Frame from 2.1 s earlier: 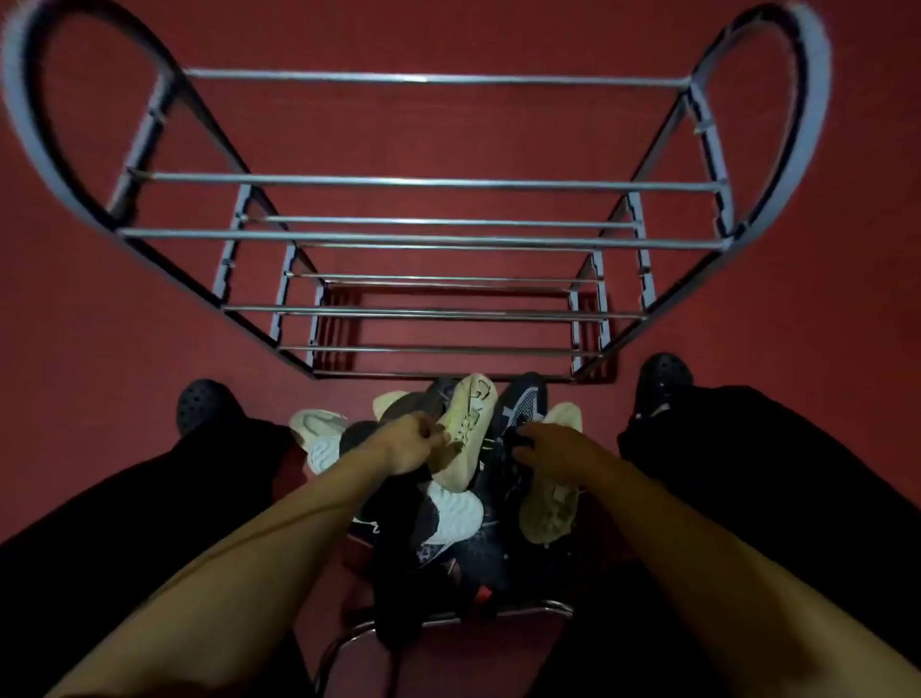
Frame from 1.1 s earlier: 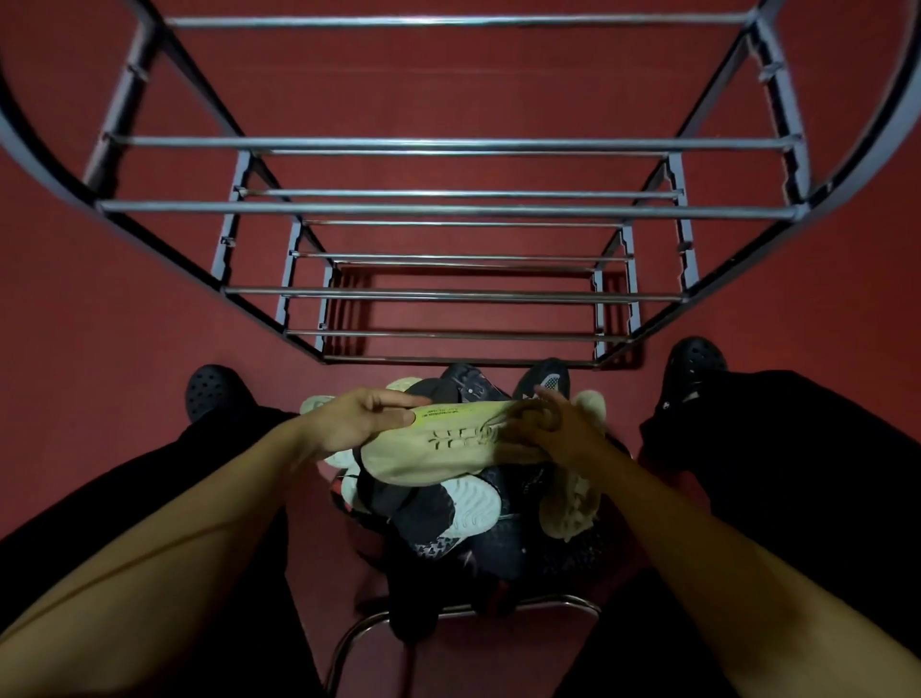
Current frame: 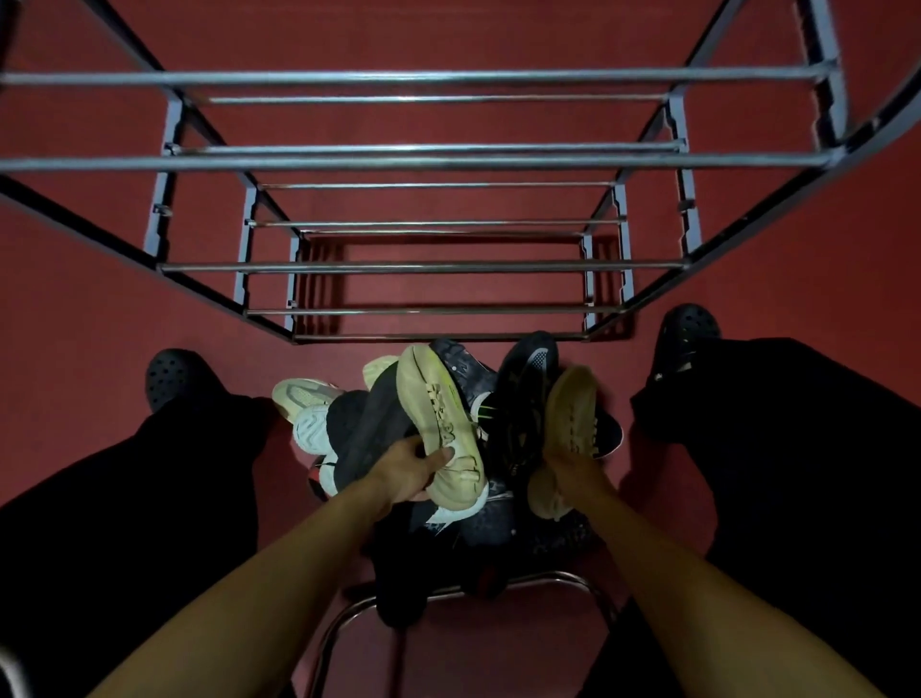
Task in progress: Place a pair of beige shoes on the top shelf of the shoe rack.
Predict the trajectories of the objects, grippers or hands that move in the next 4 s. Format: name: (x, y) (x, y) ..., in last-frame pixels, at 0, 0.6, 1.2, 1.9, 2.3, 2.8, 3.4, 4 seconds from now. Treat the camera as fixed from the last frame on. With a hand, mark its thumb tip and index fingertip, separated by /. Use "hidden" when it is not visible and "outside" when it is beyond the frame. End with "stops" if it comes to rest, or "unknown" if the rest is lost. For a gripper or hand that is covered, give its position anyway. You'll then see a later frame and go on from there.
beige sneaker with round black logo: (439, 425) (436, 400) (369, 408) (359, 415) (313, 387) (196, 248) (236, 70) (213, 42)
beige sneaker with loose lace: (564, 439) (462, 461) (445, 424) (455, 422) (464, 378) (438, 250) (389, 43) (332, 50)
left hand: (455, 447)/(452, 449) (421, 395)/(436, 432) (338, 406)/(348, 417) (324, 391)/(336, 418) (233, 367)/(275, 414) outside/(73, 286) outside/(92, 43) outside/(31, 34)
right hand: (549, 455)/(548, 468) (440, 445)/(429, 431) (418, 420)/(467, 412) (451, 405)/(455, 436) (462, 377)/(476, 399) (509, 275)/(509, 372) outside/(439, 56) outside/(337, 49)

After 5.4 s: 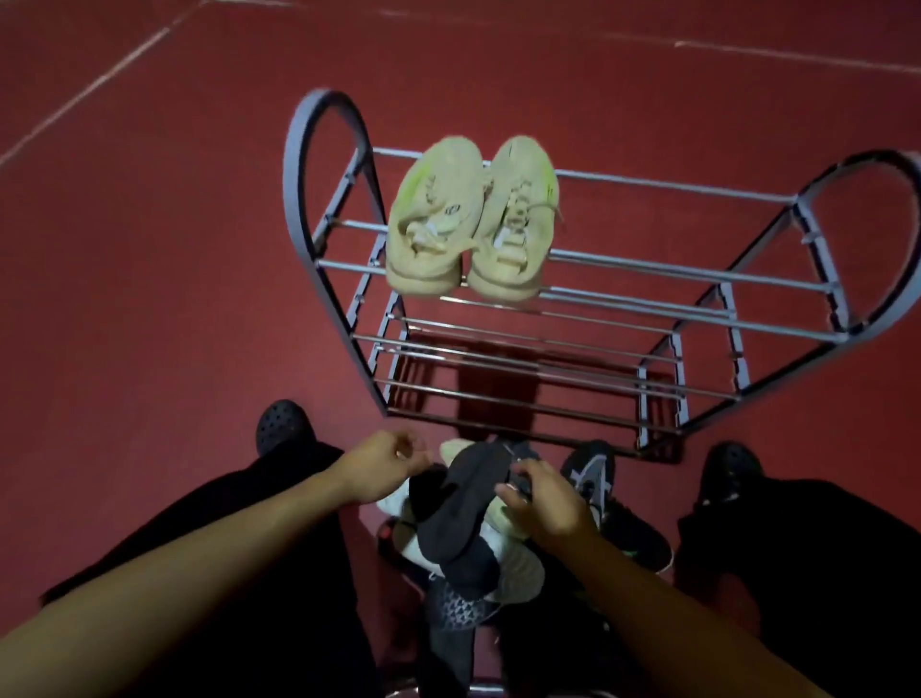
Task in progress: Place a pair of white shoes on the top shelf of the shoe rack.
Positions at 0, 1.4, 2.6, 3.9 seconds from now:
black shoe with orange marks: (463, 501) (442, 491) (429, 485) (434, 486)
left hand: (432, 456)/(417, 463) (441, 528)/(420, 485) (418, 536)/(405, 509) (420, 552)/(419, 532)
right hand: (493, 487)/(508, 474) (486, 509)/(487, 529) (461, 533)/(461, 555) (522, 571)/(536, 567)

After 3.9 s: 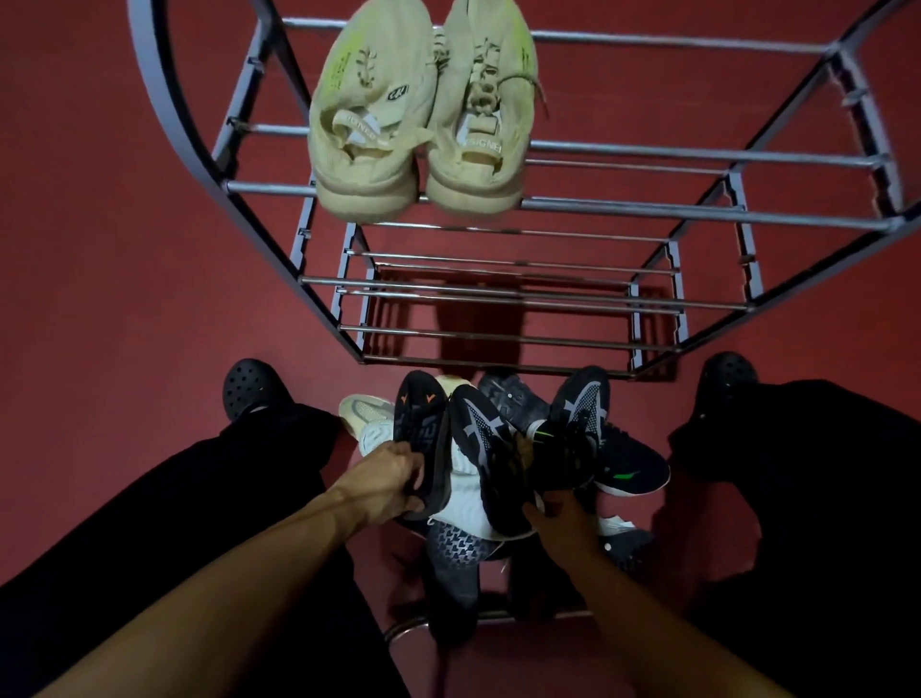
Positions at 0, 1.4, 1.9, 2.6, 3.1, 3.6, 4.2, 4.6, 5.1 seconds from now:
white sneaker with green heel lettering: (460, 544) (463, 557) (500, 506) (591, 470) (623, 448) stops
black shoe with orange marks: (420, 439) (414, 435) (410, 450) (411, 458) (412, 455) (410, 455) stops
black sneaker with gray mesh pattern: (492, 458) (489, 443) (489, 443) (489, 443) (489, 431) (456, 426) stops
left hand: (413, 507)/(410, 488) (395, 495)/(411, 491) (432, 439)/(419, 467) (426, 465)/(411, 477) (430, 484)/(419, 491) (415, 479)/(411, 475) (398, 446)/(382, 451) (402, 448)/(407, 455) (388, 428)/(405, 448)
right hand: (522, 510)/(536, 504) (467, 582)/(472, 541) (505, 481)/(506, 483) (599, 424)/(603, 432) (490, 498)/(514, 439) (510, 488)/(512, 466) (501, 394)/(529, 384) (502, 399)/(534, 392) (521, 390)/(538, 403)

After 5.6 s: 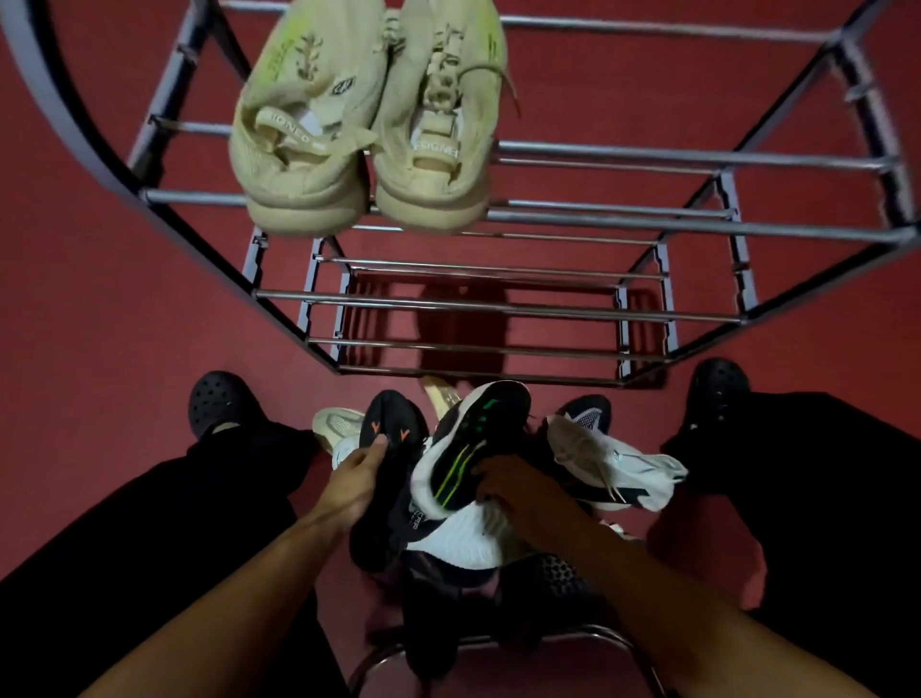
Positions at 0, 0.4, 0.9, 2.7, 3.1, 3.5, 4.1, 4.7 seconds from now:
white sneaker with green heel lettering: (576, 566) (576, 566) (576, 566) (482, 467) (459, 443) (463, 434) (462, 443) (506, 443)
black shoe with orange marks: (386, 475) (388, 470) (390, 476) (362, 449) stops
black sneaker with green marks and white sole: (472, 446) (469, 447) (503, 448) (536, 443) stops
left hand: (390, 431)/(399, 458) (390, 478)/(385, 482) (381, 506)/(382, 516) (422, 443)/(442, 472) (440, 489)/(426, 452) (463, 515)/(441, 485) (433, 485)/(438, 490) (522, 502)/(520, 475)
right hand: (494, 502)/(479, 494) (472, 494)/(465, 474) (528, 476)/(529, 465) (509, 420)/(487, 453) (572, 471)/(573, 485) (617, 507)/(648, 477) (652, 516)/(654, 494) (658, 525)/(657, 489)

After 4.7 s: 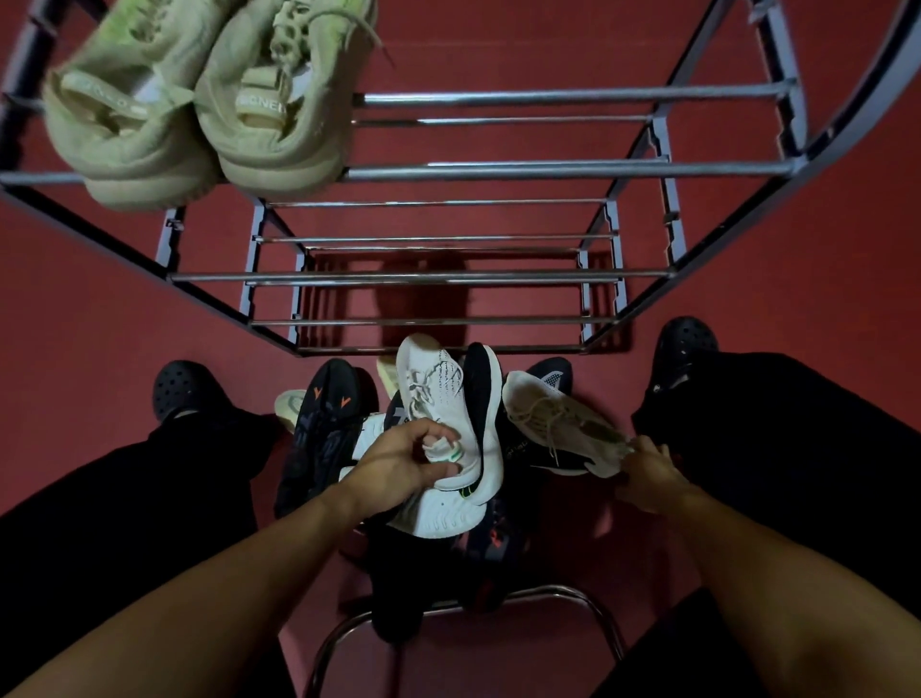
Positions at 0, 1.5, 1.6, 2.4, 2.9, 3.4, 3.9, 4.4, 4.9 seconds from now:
white sneaker with green heel lettering: (566, 426) (414, 420) (414, 420) (414, 409) (414, 415) (415, 428) (430, 519) outside hidden
white sneaker with green heel lettering: (437, 413) (350, 450) (357, 446) (362, 435) (359, 440) (349, 442) (336, 481) (322, 484) hidden
left hand: (457, 470)/(456, 445) (333, 464)/(332, 446) (340, 465)/(338, 456) (406, 490)/(382, 470) (396, 487)/(381, 471) (359, 488)/(344, 446) (350, 548)/(331, 482) (342, 675)/(316, 534) unknown
right hand: (613, 486)/(615, 451) (373, 507)/(366, 493) (387, 489)/(379, 478) (422, 465)/(426, 474) (429, 465)/(439, 459) (424, 476)/(432, 419) (367, 456)/(417, 439) unknown

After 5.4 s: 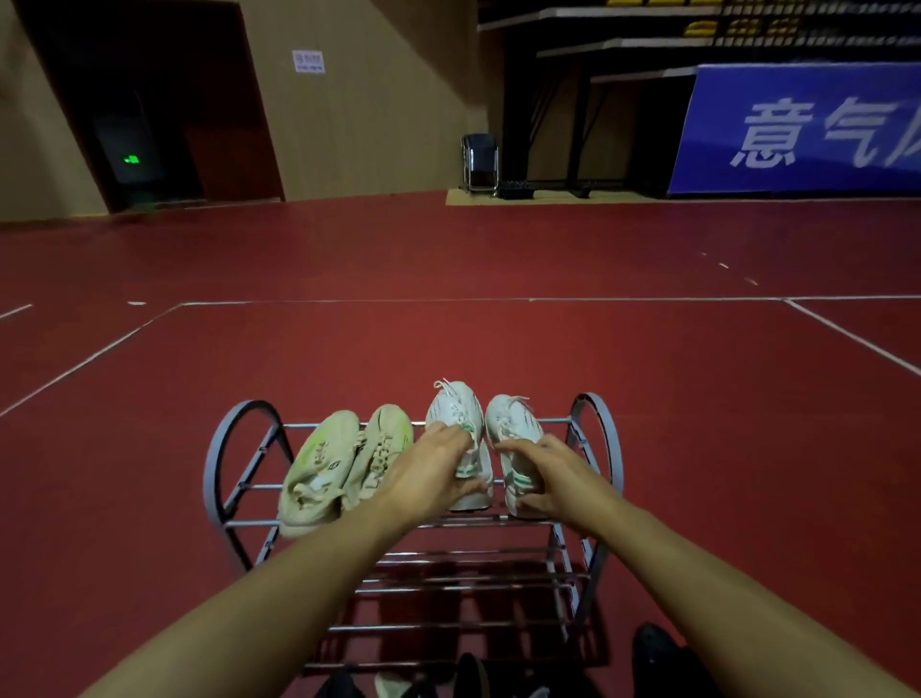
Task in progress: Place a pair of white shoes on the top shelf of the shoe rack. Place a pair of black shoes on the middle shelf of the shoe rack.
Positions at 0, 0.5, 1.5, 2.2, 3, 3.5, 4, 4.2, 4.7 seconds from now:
white sneaker with green heel lettering: (517, 446) (516, 457) (489, 495) stops
white sneaker with green heel lettering: (459, 439) (462, 464) (466, 477) stops
left hand: (492, 479)/(466, 460) (486, 517)/(475, 471) outside outside outside outside outside outside outside
right hand: (522, 503)/(496, 443) (497, 516)/(497, 462) outside outside outside outside outside outside outside

